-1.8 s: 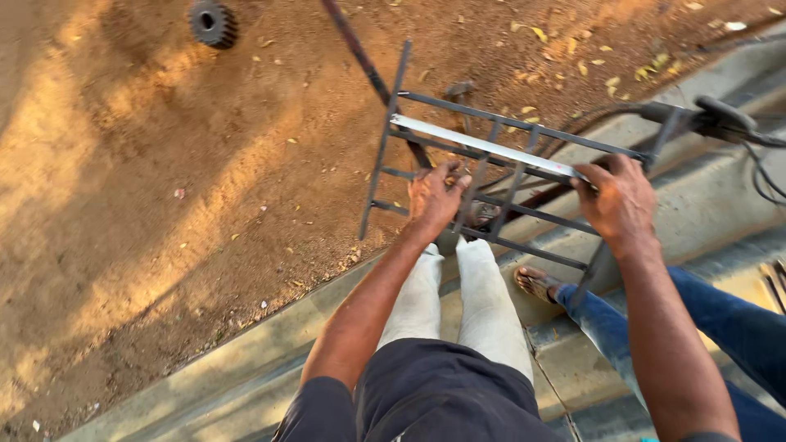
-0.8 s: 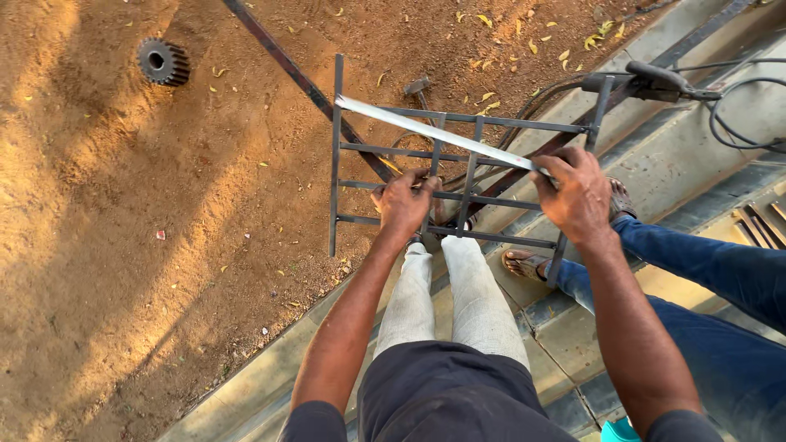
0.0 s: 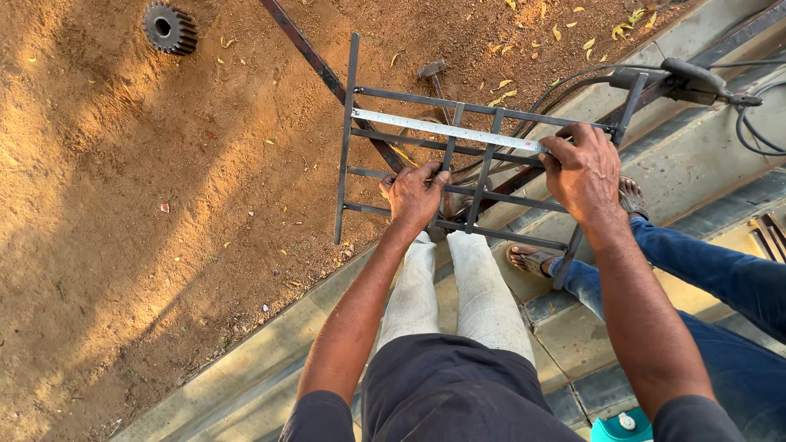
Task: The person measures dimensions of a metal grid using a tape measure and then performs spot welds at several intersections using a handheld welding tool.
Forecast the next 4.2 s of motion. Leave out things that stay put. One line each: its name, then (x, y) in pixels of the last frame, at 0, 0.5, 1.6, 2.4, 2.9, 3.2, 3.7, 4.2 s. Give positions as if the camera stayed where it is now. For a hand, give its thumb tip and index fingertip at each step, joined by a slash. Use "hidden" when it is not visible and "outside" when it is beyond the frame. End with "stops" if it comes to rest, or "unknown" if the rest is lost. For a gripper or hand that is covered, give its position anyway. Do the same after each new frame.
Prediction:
green tape measure with steel blade: (461, 133) (383, 70) (351, 16) (372, 11) (363, 9) (363, 7) (351, 15) (363, 1)
short square steel bar: (447, 162) (374, 118) (331, 81) stops
short square steel bar: (484, 171) (484, 171) (484, 171) (484, 171) (384, 89) (385, 87) (381, 95) (389, 83)
left hand: (449, 176)/(443, 169) (367, 122)/(354, 109) (254, 1)/outside outside outside stops
right hand: (545, 161)/(543, 147) (471, 117)/(472, 101) (411, 20)/(410, 37) (438, 21)/(430, 37) (354, 53)/(373, 47) (356, 59)/(371, 43) (364, 72)/(372, 53) (364, 66)/(374, 49)

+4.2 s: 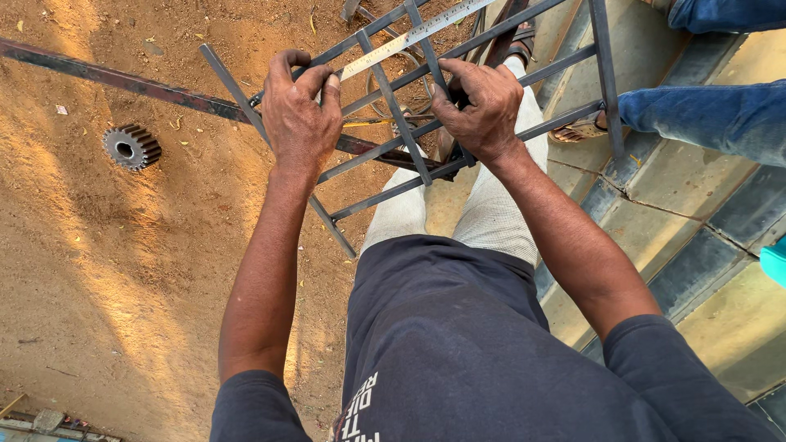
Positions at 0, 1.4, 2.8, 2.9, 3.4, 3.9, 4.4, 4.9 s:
green tape measure with steel blade: (400, 43) (341, 70) (357, 55) (368, 49) (410, 51) (414, 36) (402, 38) (398, 36)
short square steel bar: (440, 81) (445, 86) (447, 83) (454, 78) (448, 95) (448, 95) (448, 95) (439, 87)
left hand: (331, 89)/(326, 82) (308, 97)/(305, 91) (329, 72)/(324, 68) (334, 74)/(328, 68) (338, 99)/(331, 89) (322, 93)/(319, 89) (324, 86)/(320, 85) (321, 84)/(317, 82)
right hand: (437, 93)/(440, 76) (443, 92)/(445, 73) (444, 89)/(451, 67) (461, 72)/(473, 51) outside/(496, 4) outside (465, 56)/(473, 49) (429, 102)/(441, 75)

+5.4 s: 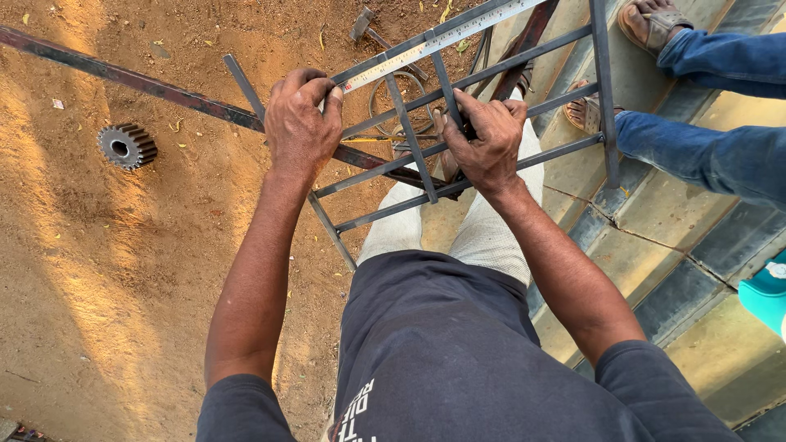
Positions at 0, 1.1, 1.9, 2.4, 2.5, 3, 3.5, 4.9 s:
green tape measure with steel blade: (415, 53) (423, 50) (378, 73) (440, 66) (435, 66) (419, 73) (417, 74) (504, 34)
short square steel bar: (409, 130) (409, 130) (409, 130) (418, 117) (417, 118) (415, 119) (417, 119) (417, 126)
left hand: (337, 93)/(334, 92) (340, 93)/(337, 92) (424, 123)/(432, 126) (406, 123)/(396, 115) (406, 130)/(391, 116) (416, 135)/(407, 123) (417, 132)/(412, 122) (419, 139)/(414, 128)
right hand: (444, 120)/(453, 95) (448, 119)/(459, 95) (431, 141)/(425, 101) (556, 36)/(546, 29) (555, 38)/(544, 30) (527, 43)/(516, 32) (522, 38)/(515, 30) (579, 22)/(568, 8)

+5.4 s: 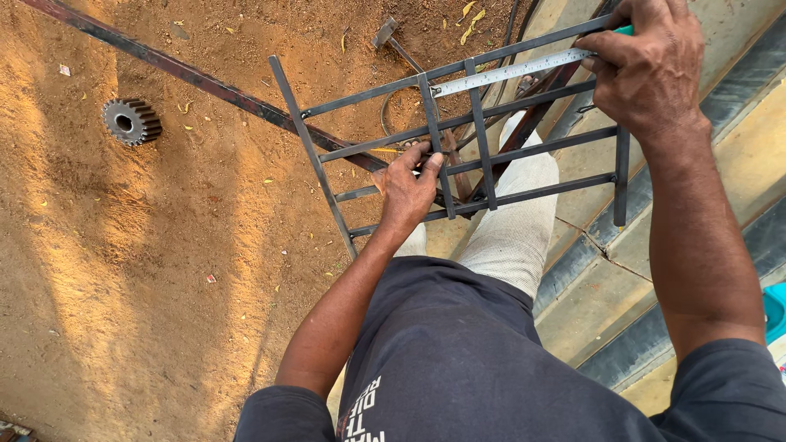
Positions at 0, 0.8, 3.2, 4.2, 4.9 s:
green tape measure with steel blade: (528, 68) (666, 71) hidden hidden hidden
black welding electrode holder: hidden hidden outside outside (664, 207)
short square steel bar: (437, 146) (436, 140) (393, 136) (421, 141) (424, 125)
left hand: (439, 157)/(431, 145) (438, 151)/(431, 141) (386, 146)/(377, 132) (425, 150)/(408, 144) (429, 130)/(419, 127)
right hand: (606, 62)/(588, 49) (643, 77)/(668, 36) unknown

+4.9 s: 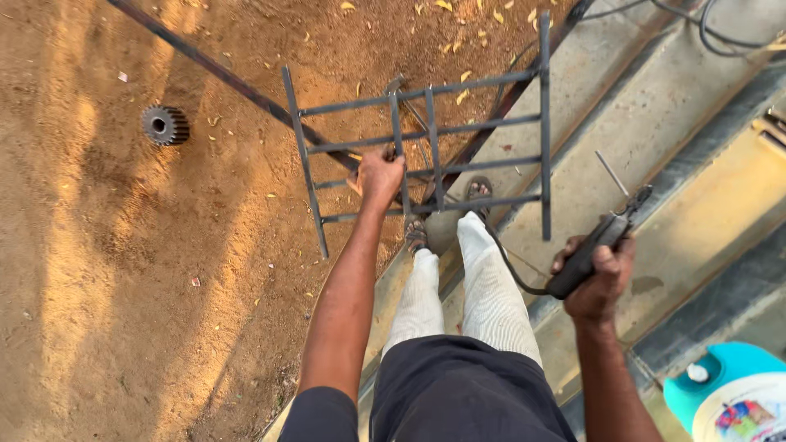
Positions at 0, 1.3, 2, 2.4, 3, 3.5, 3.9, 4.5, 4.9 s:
black welding electrode holder: (596, 249) (431, 137) (427, 139) (432, 140) (427, 141) (424, 145) (422, 146) (474, 156) (457, 137)
left hand: (403, 157)/(396, 155) (401, 162)/(400, 156) (400, 160)/(401, 158) (401, 164)/(401, 160) (397, 158)/(403, 159) (397, 158)/(401, 159) (396, 157)/(397, 155) (402, 160)/(398, 157) (424, 166)/(384, 155)
right hand: (603, 249)/(606, 224) (384, 165)/(436, 129) (381, 165)/(436, 127) (383, 166)/(434, 128) (381, 168)/(423, 134) (381, 169)/(414, 140) (384, 170)/(409, 147) (437, 170)/(486, 141) (418, 163)/(476, 130)

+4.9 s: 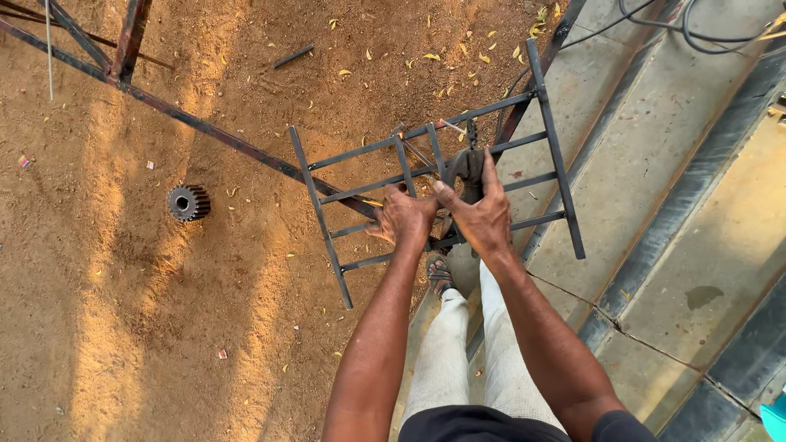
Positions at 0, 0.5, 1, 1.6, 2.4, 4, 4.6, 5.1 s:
black welding electrode holder: (469, 166) (462, 173) (458, 173) (454, 175) (453, 177) (576, 50) (545, 37) (545, 37)
left hand: (442, 198)/(400, 193) (437, 194)/(421, 204) (431, 198)/(420, 200) (419, 194)/(416, 200) (438, 195)/(417, 202) (444, 201)/(405, 209) (419, 193)/(387, 186) (416, 189)/(381, 180)
right hand: (437, 193)/(488, 153) (429, 197)/(484, 155) (425, 198)/(474, 160) (424, 201)/(480, 158) (423, 198)/(476, 155) (558, 56)/(606, 42) outside unknown

